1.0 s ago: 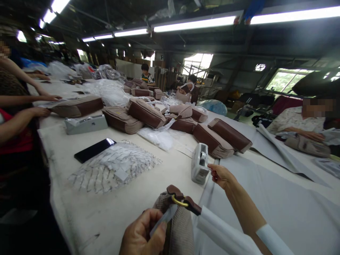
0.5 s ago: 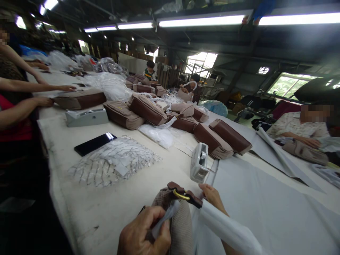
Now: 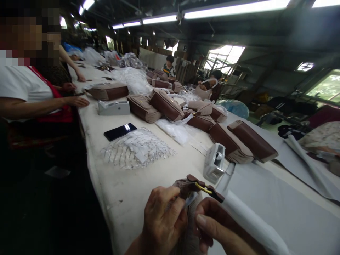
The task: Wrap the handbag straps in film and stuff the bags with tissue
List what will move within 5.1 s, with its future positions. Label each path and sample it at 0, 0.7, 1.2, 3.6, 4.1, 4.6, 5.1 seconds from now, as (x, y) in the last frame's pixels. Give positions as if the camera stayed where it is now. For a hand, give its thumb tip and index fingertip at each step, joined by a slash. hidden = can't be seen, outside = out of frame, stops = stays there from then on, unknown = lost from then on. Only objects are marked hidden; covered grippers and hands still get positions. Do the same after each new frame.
taupe corduroy handbag with gold zippers: (192, 227) (192, 233) (191, 246) (160, 220) (172, 221) (172, 221) (173, 231)
small white protective sleeve: hidden hidden hidden hidden (140, 158) (149, 166) (169, 209)
left hand: (181, 203)/(185, 203) (183, 202)/(186, 209) (181, 205)/(185, 211) outside/(168, 223) (139, 156)/(141, 154) (153, 164)/(153, 161) (175, 203)/(166, 204)
right hand: (201, 218)/(197, 224) (190, 205)/(183, 184) (196, 215)/(194, 208) unknown

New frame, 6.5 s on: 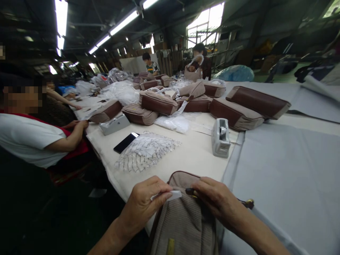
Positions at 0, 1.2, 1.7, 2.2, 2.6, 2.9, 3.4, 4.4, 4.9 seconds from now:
taupe corduroy handbag with gold zippers: (186, 221) (188, 224) (190, 228) (191, 227) (189, 226) (189, 225) (188, 222) (186, 225) (189, 226)
small white protective sleeve: (171, 196) (180, 195) (188, 193) (192, 185) (197, 179) (208, 173) (213, 181) (195, 211) (193, 208)
left hand: (170, 194)/(175, 193) (180, 194)/(179, 198) (191, 192)/(192, 195) (201, 181)/(197, 174) (206, 180)/(201, 185) (214, 179)/(208, 167) (214, 184)/(216, 175) (200, 189)/(194, 202) (197, 199)/(193, 199)
right hand: (196, 191)/(193, 199) (199, 195)/(195, 195) (202, 189)/(192, 181) (202, 188)/(199, 189) (206, 188)/(205, 195) (207, 184)/(208, 191) (216, 175)/(212, 179) (202, 212)/(192, 201) (206, 185)/(210, 192)

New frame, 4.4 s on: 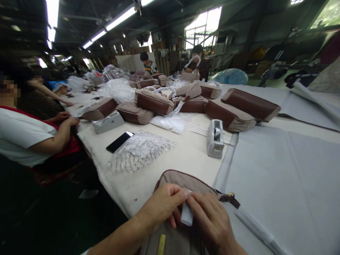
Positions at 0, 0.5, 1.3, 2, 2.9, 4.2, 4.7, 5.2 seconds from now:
taupe corduroy handbag with gold zippers: (178, 227) (182, 228) outside (196, 254) outside (218, 247) (225, 239) (222, 227)
small white protective sleeve: (187, 212) (185, 210) (185, 224) (184, 202) (187, 200) (194, 190) (192, 184) (197, 176)
left hand: (193, 190)/(187, 204) (189, 200)/(186, 200) (193, 221)/(192, 217) (186, 202)/(185, 205) (198, 201)/(194, 207) (197, 192)/(197, 195) (197, 190)/(199, 186) (202, 178)/(202, 180)
right hand: (195, 213)/(185, 202) (199, 186)/(203, 193) (214, 217)/(216, 231) (189, 208)/(196, 211) (195, 206)/(204, 216) unknown

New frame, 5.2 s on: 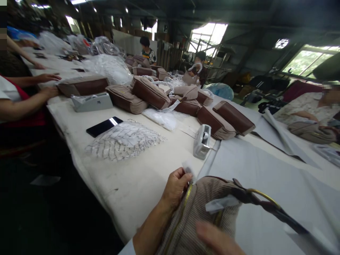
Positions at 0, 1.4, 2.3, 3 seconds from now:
taupe corduroy handbag with gold zippers: (205, 216) (202, 222) stops
small white protective sleeve: (189, 171) (188, 176) (190, 178) (189, 179)
left hand: (193, 174)/(192, 176) (192, 177)/(192, 178) (195, 179)/(196, 180) (195, 182)/(195, 182)
right hand: (208, 211)/(206, 196) (204, 183)/(197, 183) (201, 180)/(198, 187) (202, 181)/(202, 190)

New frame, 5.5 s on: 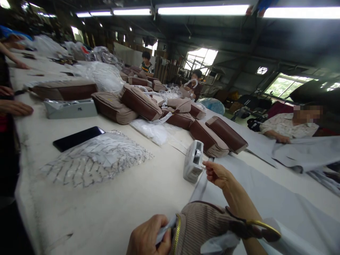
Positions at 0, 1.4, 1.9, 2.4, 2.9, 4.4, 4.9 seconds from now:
taupe corduroy handbag with gold zippers: (205, 227) outside outside outside outside outside outside
small white protective sleeve: (167, 228) (192, 246) (201, 254) (211, 252) (208, 249) outside (201, 254)
left hand: (166, 227)/(167, 230) (184, 249)/outside outside outside outside (207, 254)/outside (203, 250)/outside
right hand: (201, 163)/(207, 166) outside outside (208, 254)/outside (209, 252)/outside unknown

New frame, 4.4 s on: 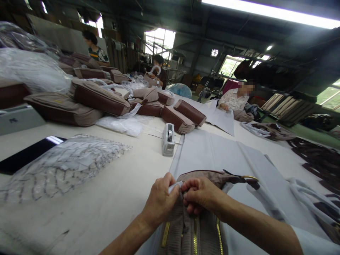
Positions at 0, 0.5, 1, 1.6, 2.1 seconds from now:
taupe corduroy handbag with gold zippers: (195, 223) (189, 220) (188, 219) (181, 220) (182, 219)
small white protective sleeve: (175, 187) (173, 186) (176, 187) (171, 189) (167, 195)
left hand: (176, 185)/(173, 190) (174, 184)/(171, 189) (177, 187)/(171, 188) (171, 190)/(166, 194) (173, 188)/(172, 197)

